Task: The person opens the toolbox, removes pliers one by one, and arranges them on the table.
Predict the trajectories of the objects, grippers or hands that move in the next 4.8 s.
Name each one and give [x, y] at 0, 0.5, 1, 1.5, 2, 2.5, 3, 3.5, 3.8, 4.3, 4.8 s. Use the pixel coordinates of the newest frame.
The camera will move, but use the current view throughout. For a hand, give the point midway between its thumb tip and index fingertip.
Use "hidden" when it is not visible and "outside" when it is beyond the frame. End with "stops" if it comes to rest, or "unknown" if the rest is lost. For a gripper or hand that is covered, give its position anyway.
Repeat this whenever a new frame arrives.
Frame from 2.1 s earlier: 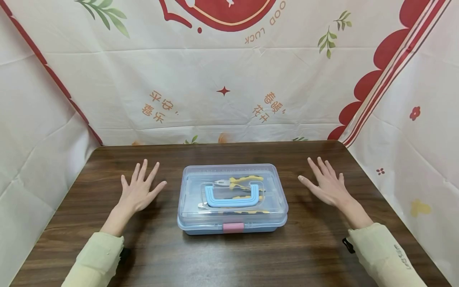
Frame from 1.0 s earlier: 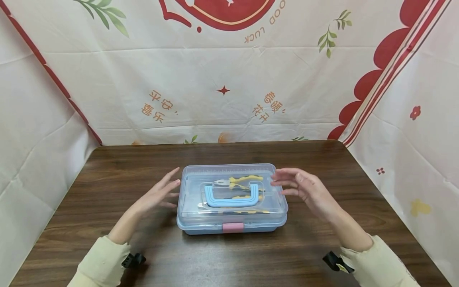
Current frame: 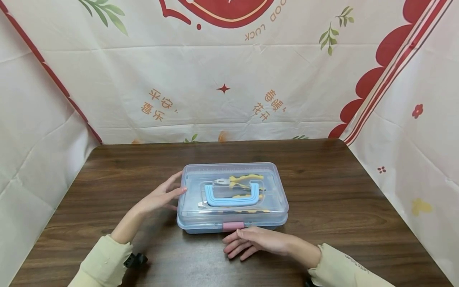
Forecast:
right hand: [237, 236] [244, 230] [246, 230] [246, 230] [247, 229] [245, 243] [246, 247] [248, 245] [247, 242] [249, 253] [262, 215]

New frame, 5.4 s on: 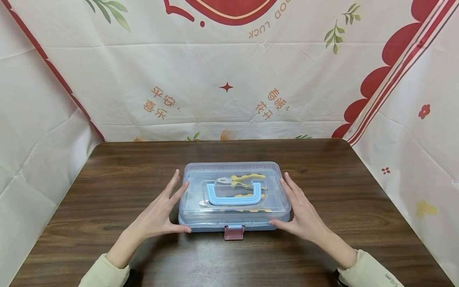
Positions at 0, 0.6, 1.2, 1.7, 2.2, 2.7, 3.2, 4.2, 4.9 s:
blue toolbox with clear lid: [234, 197] [234, 197] [234, 196] [235, 195] [234, 194] [234, 194] [234, 193] [234, 190] [233, 184]
left hand: [197, 206] [197, 203] [196, 194] [195, 185] [195, 193] [194, 184] [194, 175] [194, 153] [189, 139]

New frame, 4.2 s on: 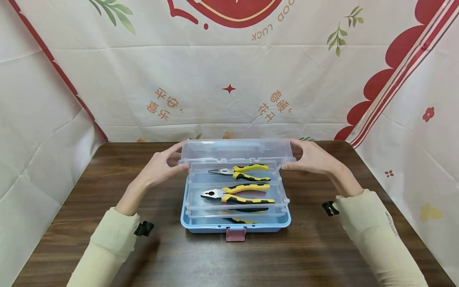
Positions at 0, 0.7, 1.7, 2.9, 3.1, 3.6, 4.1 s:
left hand: [196, 153] [191, 140] [197, 146] [200, 152] [200, 154] [200, 155] [197, 148]
right hand: [286, 155] [286, 134] [281, 138] [275, 149] [275, 151] [276, 152] [287, 132]

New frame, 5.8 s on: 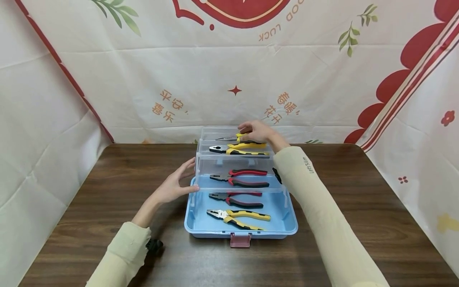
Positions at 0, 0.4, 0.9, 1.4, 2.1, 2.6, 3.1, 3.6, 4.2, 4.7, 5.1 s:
yellow needle-nose pliers: [244, 138] [243, 138] [243, 138] [243, 138] [244, 138] [246, 132] [251, 126] [274, 127] [301, 138] [307, 161] [304, 181]
right hand: [246, 133] [245, 134] [244, 135] [244, 136] [243, 137] [245, 130] [252, 122] [276, 118] [305, 126] [314, 150] [310, 171]

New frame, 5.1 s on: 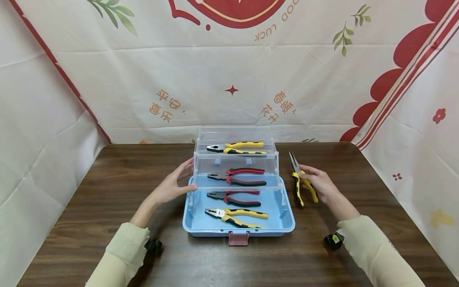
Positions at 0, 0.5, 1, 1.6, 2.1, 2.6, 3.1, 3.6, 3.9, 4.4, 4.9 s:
yellow needle-nose pliers: [300, 179] [298, 187] [297, 188] [297, 190] [293, 195] stops
right hand: [307, 169] [302, 178] [300, 181] [302, 182] [305, 175] [298, 145] [256, 134] [238, 137] [235, 141] [233, 145] [233, 148]

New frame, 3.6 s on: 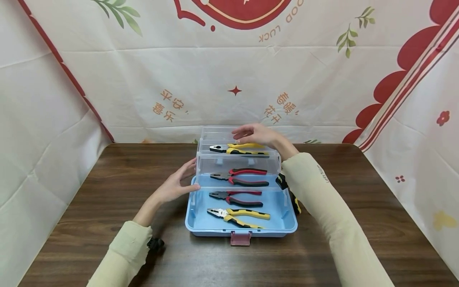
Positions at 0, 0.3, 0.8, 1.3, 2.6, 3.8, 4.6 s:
yellow and black combination pliers: [237, 149] [237, 149] [237, 151] [237, 151] [239, 151] [251, 136] [284, 134]
right hand: [241, 138] [238, 141] [236, 145] [236, 148] [235, 150] [248, 130] [284, 125]

